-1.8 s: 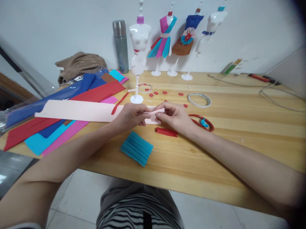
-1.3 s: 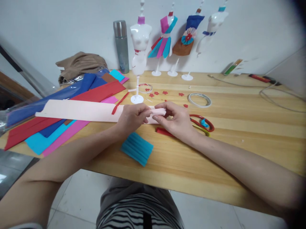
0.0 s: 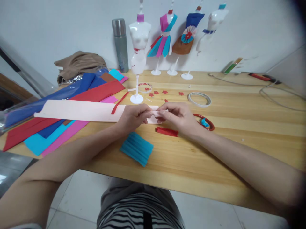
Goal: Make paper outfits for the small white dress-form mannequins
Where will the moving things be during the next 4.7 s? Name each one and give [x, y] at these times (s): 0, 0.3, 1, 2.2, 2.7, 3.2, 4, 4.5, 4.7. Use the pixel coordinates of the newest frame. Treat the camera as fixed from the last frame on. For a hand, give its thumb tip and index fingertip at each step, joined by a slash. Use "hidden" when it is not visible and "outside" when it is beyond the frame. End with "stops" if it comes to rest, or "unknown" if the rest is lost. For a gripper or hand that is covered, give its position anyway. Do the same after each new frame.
small pale pink crepe paper piece: [155, 114] [155, 119] [154, 115] [152, 111] [152, 115] [152, 113] [154, 110] [155, 104] [155, 101]
left hand: [151, 113]/[151, 117] [150, 115]/[150, 117] [148, 113]/[147, 116] [150, 113]/[152, 109] [153, 117]/[151, 116] [155, 119]/[150, 115] [155, 116]/[151, 112] [156, 113]/[151, 110] [153, 111]/[151, 108]
right hand: [157, 111]/[158, 116] [156, 115]/[159, 120] [158, 113]/[158, 112] [153, 113]/[157, 112] [153, 115]/[156, 115] [157, 113]/[157, 114] [156, 112]/[159, 112] [157, 109]/[157, 111] [157, 107]/[158, 108]

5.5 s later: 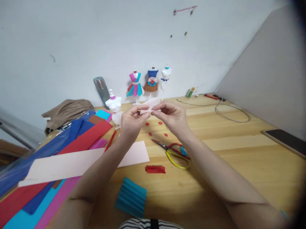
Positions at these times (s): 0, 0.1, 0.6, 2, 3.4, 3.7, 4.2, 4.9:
left hand: [151, 114]/[148, 109] [152, 113]/[151, 110] [149, 113]/[148, 111] [148, 112]/[147, 110] [143, 112]/[143, 111] [146, 111]/[144, 112] stops
right hand: [151, 111]/[153, 112] [152, 112]/[154, 112] [153, 111]/[155, 112] [154, 111]/[159, 114] [156, 111]/[155, 115] [155, 110]/[155, 111] [157, 111]/[157, 113] [155, 111]/[158, 113]

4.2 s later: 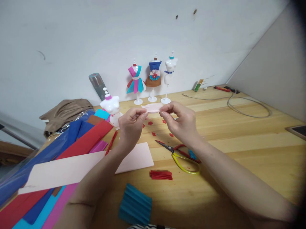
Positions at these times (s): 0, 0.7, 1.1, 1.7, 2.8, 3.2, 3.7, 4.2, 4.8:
right hand: [161, 111]/[162, 114] [159, 111]/[163, 114] [161, 112]/[164, 114] [162, 110]/[157, 111] [159, 112]/[159, 112] [159, 112]/[162, 115] [160, 113]/[162, 116] [160, 113]/[163, 116] [160, 111]/[154, 111]

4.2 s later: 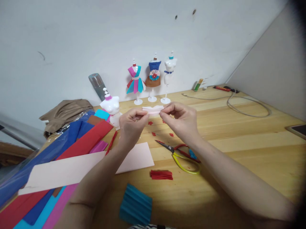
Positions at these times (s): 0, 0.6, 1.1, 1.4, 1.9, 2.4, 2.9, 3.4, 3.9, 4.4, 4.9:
left hand: [148, 115]/[148, 115] [145, 112]/[149, 110] [144, 112]/[149, 113] [146, 113]/[148, 113] [147, 114]/[148, 114] [149, 115]/[150, 113] [145, 114]/[150, 111] [145, 113]/[149, 113] [148, 114]/[149, 113] [146, 114]/[149, 112] [145, 116]/[148, 107]
right hand: [160, 113]/[162, 116] [160, 111]/[154, 111] [161, 111]/[158, 115] [159, 112]/[159, 114] [160, 113]/[163, 116] [161, 112]/[162, 114] [160, 112]/[154, 112] [160, 113]/[157, 116] [159, 113]/[159, 114] [160, 112]/[154, 109] [159, 113]/[155, 106]

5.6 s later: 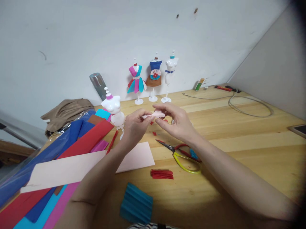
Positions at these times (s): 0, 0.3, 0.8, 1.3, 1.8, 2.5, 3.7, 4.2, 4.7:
left hand: [152, 116]/[152, 117] [154, 118]/[155, 121] [153, 119]/[155, 115] [160, 117]/[156, 119] [157, 117]/[154, 117] [158, 118]/[154, 119] [155, 111]/[153, 120] stops
right hand: [155, 118]/[152, 109] [155, 118]/[159, 122] [156, 117]/[159, 119] [155, 117]/[157, 117] [158, 114]/[159, 120] [159, 116]/[159, 120] [155, 114]/[160, 118] [156, 115]/[157, 116] [157, 114]/[156, 109]

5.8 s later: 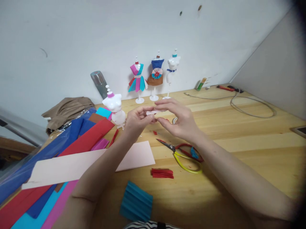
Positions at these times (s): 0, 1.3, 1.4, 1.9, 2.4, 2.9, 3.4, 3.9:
small pale pink crepe paper piece: [153, 113] [153, 122] [152, 124] [144, 150] [143, 167] [134, 166] [141, 181] [157, 205]
left hand: [157, 116]/[154, 109] [161, 122]/[156, 117] [159, 121]/[153, 118] [137, 137]/[132, 137] [126, 145]/[124, 147] [114, 141]/[115, 145] [127, 150]/[126, 159] [145, 166]/[144, 173]
right hand: [159, 117]/[154, 110] [154, 123]/[149, 112] [154, 125]/[148, 112] [155, 162]/[157, 161] [159, 192]/[158, 183] [154, 191]/[155, 181] [151, 173]/[147, 156] [148, 174]/[156, 173]

